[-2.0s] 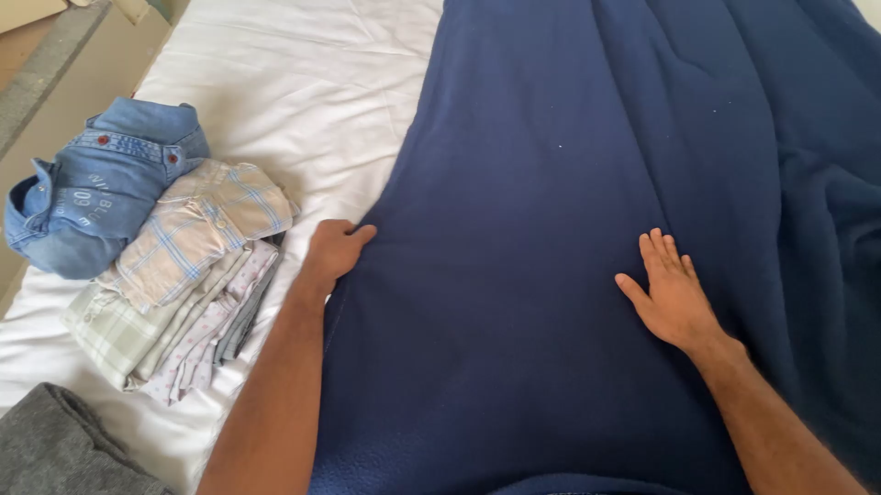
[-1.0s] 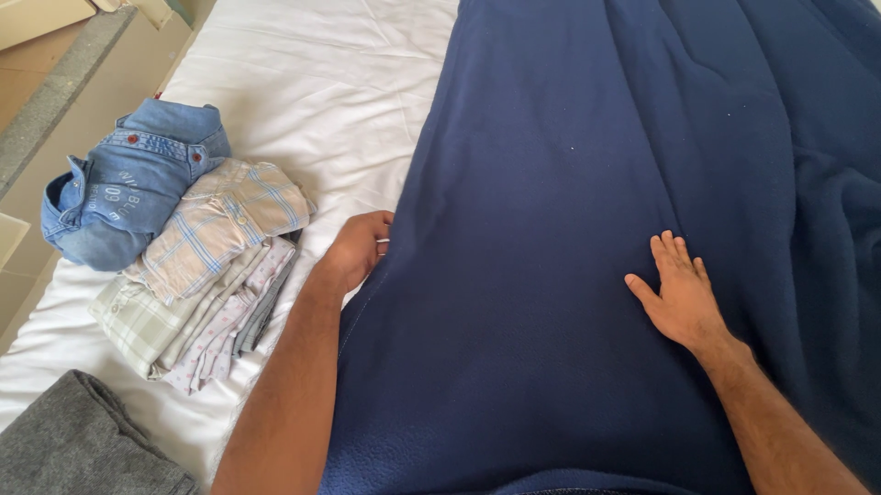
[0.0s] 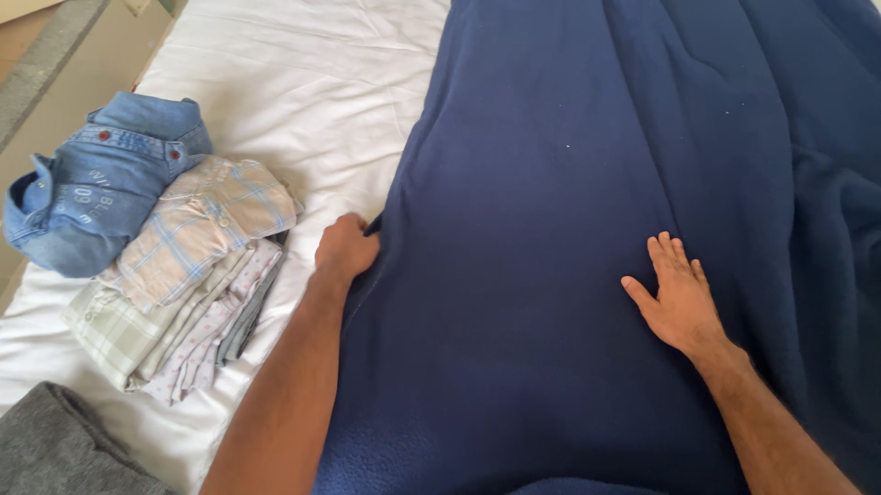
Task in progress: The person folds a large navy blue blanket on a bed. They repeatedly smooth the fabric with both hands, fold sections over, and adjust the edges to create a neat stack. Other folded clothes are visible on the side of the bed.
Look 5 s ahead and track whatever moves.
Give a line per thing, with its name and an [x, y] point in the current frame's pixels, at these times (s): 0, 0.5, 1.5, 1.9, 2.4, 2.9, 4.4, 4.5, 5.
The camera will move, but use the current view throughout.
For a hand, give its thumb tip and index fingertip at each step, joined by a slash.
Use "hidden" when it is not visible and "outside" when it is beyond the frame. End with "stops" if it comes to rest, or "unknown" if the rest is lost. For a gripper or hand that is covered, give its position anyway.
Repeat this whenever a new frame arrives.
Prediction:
left hand: [381, 235]/[364, 228] [406, 164]/[405, 164] [404, 181]/[394, 184] [396, 239]/[373, 198] [371, 253]/[358, 265] [507, 290]/[488, 236] [515, 246]/[490, 204] [535, 252]/[526, 208] [475, 199]/[450, 164]
right hand: [629, 280]/[657, 239] [625, 273]/[655, 233] [629, 275]/[658, 237] [626, 294]/[664, 258] [622, 305]/[662, 267] [549, 298]/[571, 247] [590, 252]/[632, 208] [560, 252]/[587, 205] [564, 220]/[590, 180]

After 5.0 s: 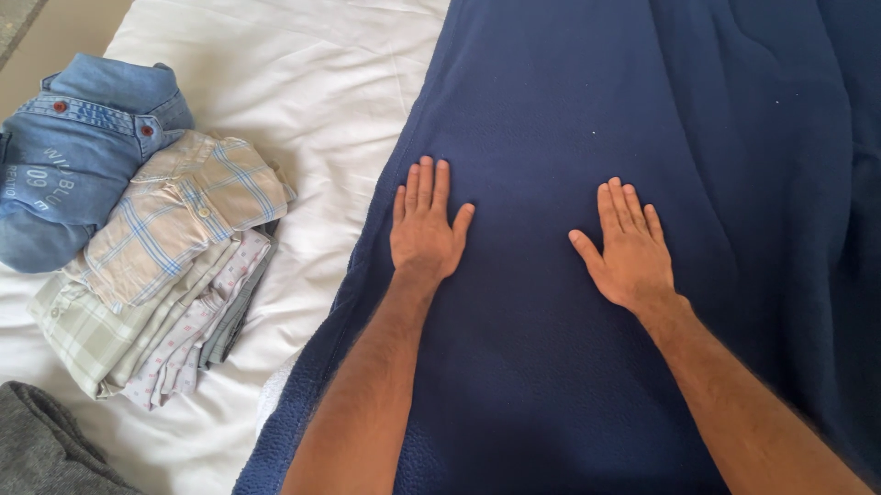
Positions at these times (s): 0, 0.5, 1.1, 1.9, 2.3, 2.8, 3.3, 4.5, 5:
left hand: [474, 207]/[447, 164] [432, 198]/[386, 173] [527, 204]/[515, 159] [450, 194]/[417, 157] [427, 229]/[378, 201] [423, 265]/[366, 239] [448, 278]/[390, 252] [455, 218]/[420, 182] [481, 263]/[437, 225]
right hand: [575, 234]/[606, 188] [603, 230]/[646, 190] [567, 224]/[594, 177] [615, 214]/[660, 174] [619, 251]/[665, 212] [617, 296]/[664, 255] [619, 304]/[666, 267] [559, 252]/[591, 211] [562, 295]/[599, 252]

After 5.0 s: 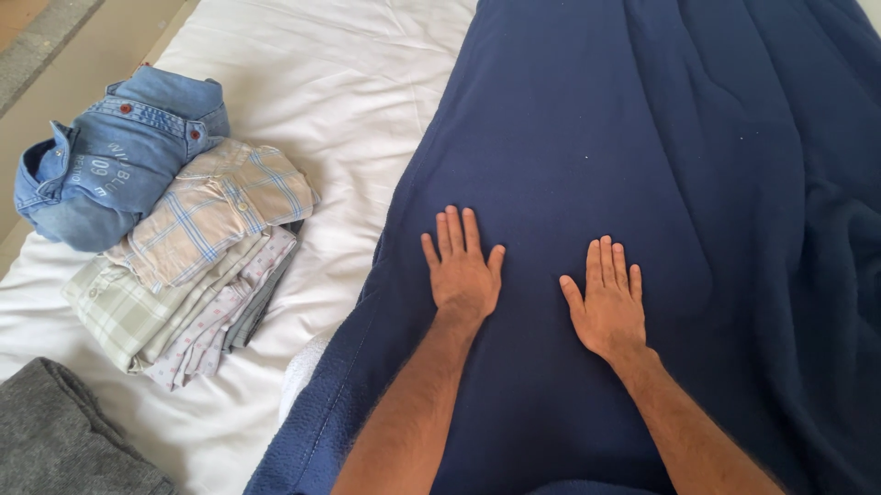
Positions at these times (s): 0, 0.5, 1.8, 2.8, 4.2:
left hand: [497, 245]/[461, 212] [506, 281]/[476, 241] [555, 261]/[550, 220] [514, 206]/[491, 167] [473, 205]/[441, 174]
right hand: [566, 278]/[599, 244] [570, 307]/[603, 269] [571, 272]/[602, 230] [607, 224]/[647, 189] [590, 225]/[623, 193]

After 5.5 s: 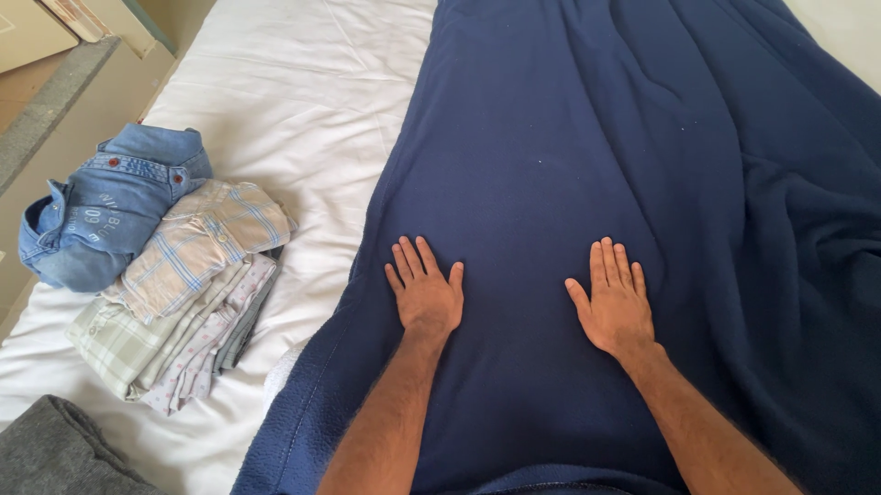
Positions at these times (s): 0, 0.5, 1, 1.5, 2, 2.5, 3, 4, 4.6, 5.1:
navy blue fleece blanket: [581, 250] [581, 250] [581, 250] [581, 250] [581, 250] [581, 250] [581, 250] [581, 250] [591, 210] [587, 184]
left hand: [457, 264]/[416, 240] [498, 266]/[460, 234] [497, 250]/[480, 219] [459, 247]/[427, 224] [444, 245]/[408, 226] [454, 232]/[410, 212] [482, 220]/[462, 190] [436, 214]/[408, 187] [394, 167]/[391, 181] [326, 140]/[320, 139]
right hand: [571, 281]/[600, 245] [571, 283]/[598, 247] [586, 269]/[617, 234] [634, 262]/[676, 240] [673, 258]/[708, 236] [655, 258]/[705, 227] [635, 241]/[662, 206] [667, 230]/[700, 200] [730, 213]/[752, 219] [854, 188]/[861, 196]

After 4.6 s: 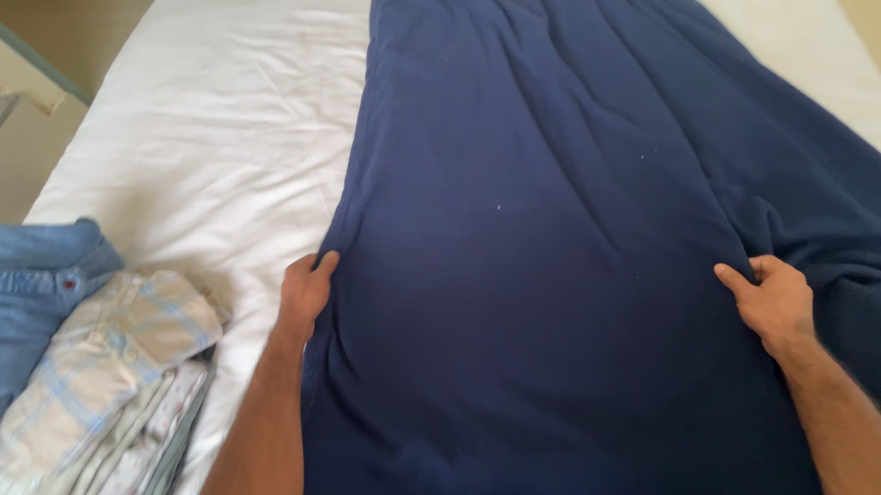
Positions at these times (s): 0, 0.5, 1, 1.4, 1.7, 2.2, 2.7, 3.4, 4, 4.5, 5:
navy blue fleece blanket: [564, 261] [559, 244] [590, 291] [578, 314] [575, 322] [576, 328] [584, 358] stops
left hand: [336, 255]/[336, 268] [238, 254]/[233, 249] [278, 370]/[278, 360] [282, 372]/[238, 375] [318, 366]/[282, 378] [328, 440]/[296, 375] [496, 400]/[475, 336] [386, 366]/[319, 351] [362, 357]/[288, 350] [476, 395]/[457, 344] [441, 381]/[392, 347]
right hand: [717, 269]/[741, 271] [850, 241]/[858, 247] [845, 349]/[863, 337] [815, 378]/[837, 377] [779, 376]/[819, 353] [573, 467]/[573, 370] [559, 391]/[567, 333] [570, 397]/[598, 336] [633, 361]/[685, 321] [488, 414]/[487, 357] [512, 415]/[532, 356]

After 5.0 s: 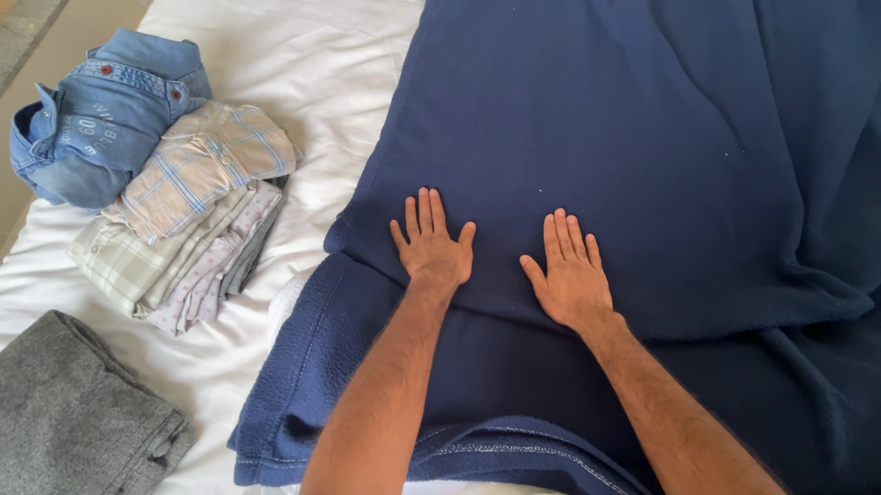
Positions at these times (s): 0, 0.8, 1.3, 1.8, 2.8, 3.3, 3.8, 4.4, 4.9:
left hand: [471, 224]/[433, 192] [423, 207]/[357, 192] [518, 238]/[500, 197] [499, 219]/[452, 185] [572, 238]/[561, 192] [525, 216]/[489, 180] [573, 227]/[532, 178] [600, 239]/[575, 198] [574, 234]/[544, 196]
right hand: [526, 258]/[552, 218] [551, 255]/[595, 220] [555, 259]/[576, 209] [574, 250]/[608, 209] [602, 254]/[624, 207] [617, 244]/[657, 208] [633, 233]/[674, 200] [637, 238]/[683, 208] [673, 231]/[727, 215]

